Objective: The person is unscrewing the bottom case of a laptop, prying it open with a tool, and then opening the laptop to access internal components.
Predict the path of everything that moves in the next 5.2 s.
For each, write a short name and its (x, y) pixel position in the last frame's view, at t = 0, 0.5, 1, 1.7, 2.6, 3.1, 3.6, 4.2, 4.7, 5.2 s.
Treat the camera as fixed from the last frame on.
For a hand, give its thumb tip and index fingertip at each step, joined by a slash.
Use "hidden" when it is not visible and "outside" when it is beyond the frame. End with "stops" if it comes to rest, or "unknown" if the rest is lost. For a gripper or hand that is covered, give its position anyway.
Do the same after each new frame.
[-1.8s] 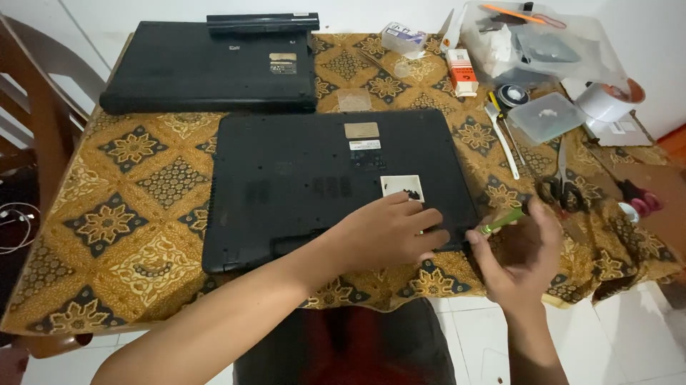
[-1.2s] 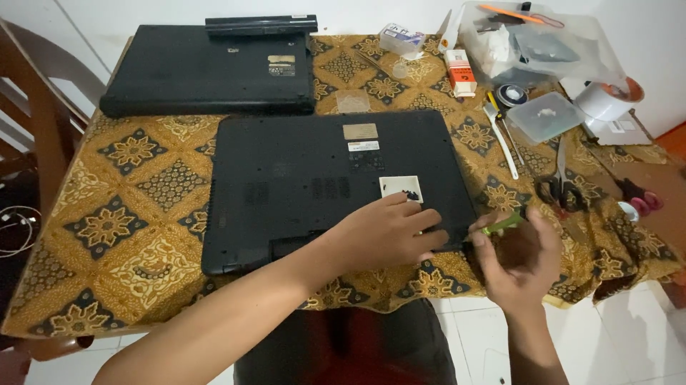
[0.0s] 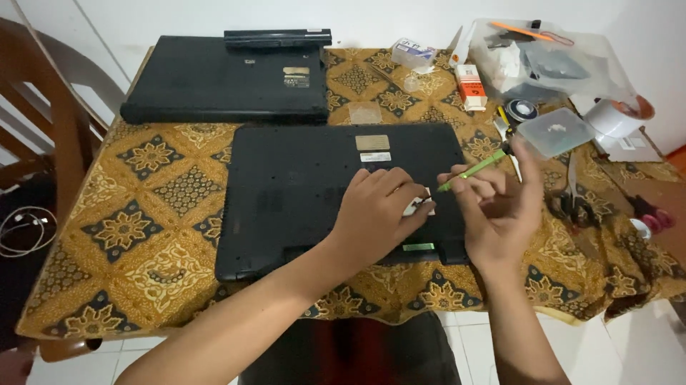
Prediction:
green precision screwdriver: (474, 169) (542, 193) (556, 232) (544, 232) (549, 229) (548, 232) (543, 229) (538, 235) (540, 232) (543, 230)
left hand: (431, 203)/(424, 195) (393, 172)/(405, 166) (372, 187)/(385, 156) (373, 199)/(380, 160) (381, 189)/(390, 168) (388, 196)/(395, 164) stops
right hand: (458, 184)/(514, 144) (524, 196)/(589, 164) (538, 228)/(595, 207) (523, 232)/(573, 218) (519, 233)/(583, 215) (516, 235)/(580, 224) (511, 240)/(564, 222) (508, 233)/(539, 253) (516, 230)/(551, 254) (525, 233)/(568, 222)

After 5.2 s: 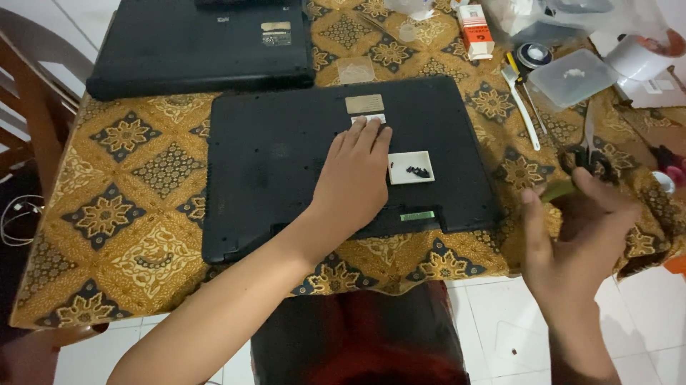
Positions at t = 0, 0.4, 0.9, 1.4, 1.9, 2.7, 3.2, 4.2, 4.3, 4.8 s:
green precision screwdriver: (552, 191) (558, 191) (553, 191) (548, 189) (557, 175) (542, 189) (534, 195) (535, 193) (536, 191) (541, 189)
right hand: (531, 196)/(581, 181) (550, 178)/(574, 190) (547, 164)/(567, 182) (531, 166)/(562, 179) (547, 166)/(563, 166) (563, 179)/(563, 173) (527, 181)/(568, 171) (534, 188)/(558, 162) (545, 180)/(567, 159) (560, 186)/(576, 156)

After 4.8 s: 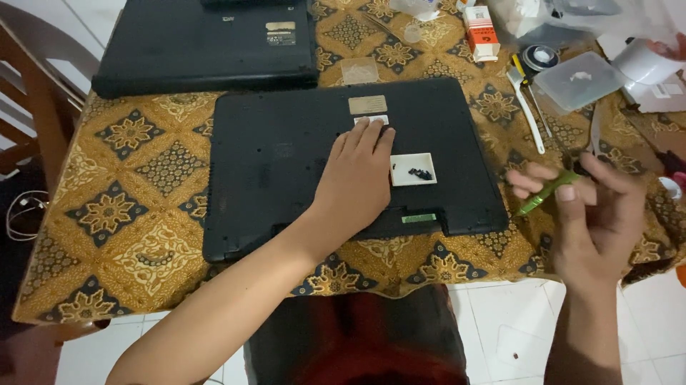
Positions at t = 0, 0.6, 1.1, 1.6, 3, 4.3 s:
green precision screwdriver: (544, 192) (552, 194) (552, 194) (549, 191) (556, 199) (556, 203)
right hand: (564, 190)/(581, 160) (523, 199)/(581, 173) (528, 204)/(579, 173) (536, 205)/(571, 171) (529, 220)/(587, 180) (524, 202)/(599, 184)

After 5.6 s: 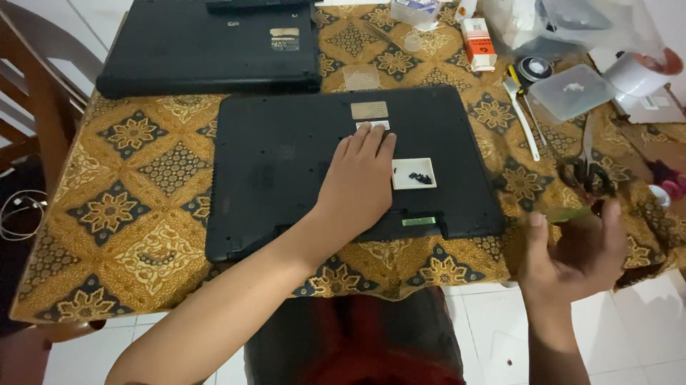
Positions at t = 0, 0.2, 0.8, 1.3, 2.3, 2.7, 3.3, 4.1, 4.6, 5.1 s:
right hand: (542, 213)/(610, 205) (536, 207)/(611, 214) (551, 219)/(609, 206) (534, 216)/(607, 218) (552, 218)/(614, 207) (546, 213)/(614, 208) (532, 213)/(606, 215) (527, 216)/(599, 207) (541, 214)/(610, 203) (553, 219)/(618, 200)

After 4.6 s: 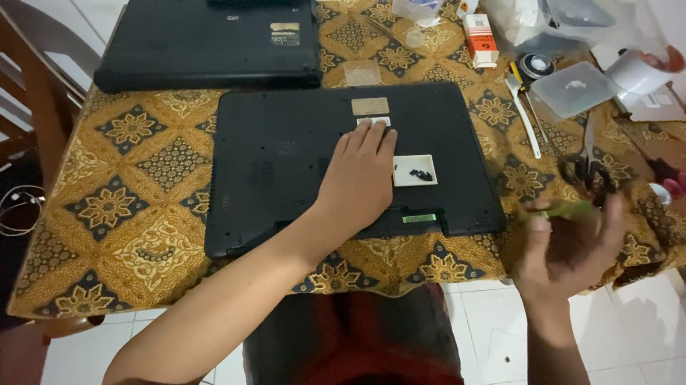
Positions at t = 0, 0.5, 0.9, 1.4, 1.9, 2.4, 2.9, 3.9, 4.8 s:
right hand: (542, 211)/(612, 200) (554, 216)/(619, 197) (539, 213)/(608, 204) (535, 215)/(606, 207) (543, 214)/(615, 203) (552, 214)/(624, 200) (545, 215)/(612, 204) (562, 214)/(621, 193) (564, 208)/(634, 187)

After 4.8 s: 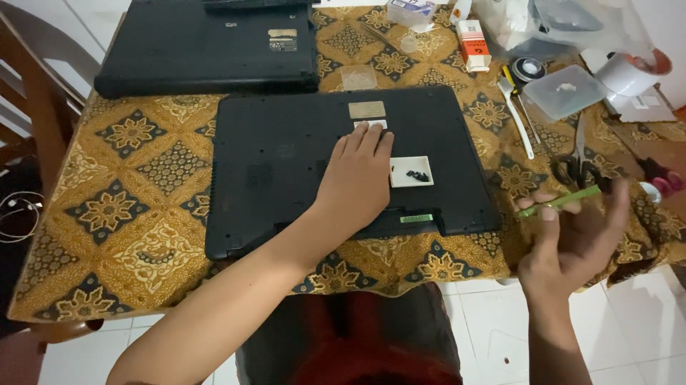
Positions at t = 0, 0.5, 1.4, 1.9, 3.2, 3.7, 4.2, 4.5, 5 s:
green precision screwdriver: (558, 201) (570, 180) (450, 114) (469, 122) (325, 92) (349, 124) (370, 153) (224, 196) (240, 240)
small white tray of screws: (412, 172) (412, 172) (412, 172) (412, 172) (318, 128) (325, 131) stops
left hand: (386, 168)/(390, 134) (387, 169)/(391, 134) (410, 164)/(408, 158) (370, 137)/(388, 130) (233, 102)/(238, 100) (216, 96)/(225, 93) (215, 98)/(225, 94) (214, 96)/(226, 93) (217, 97)/(230, 92)
right hand: (557, 205)/(622, 183) (567, 180)/(641, 156) (443, 123)/(486, 76) (470, 115)/(503, 82) (312, 149)/(305, 120) (371, 94)/(359, 81) (360, 145)/(348, 150) (215, 219)/(203, 177) (217, 252)/(228, 251)

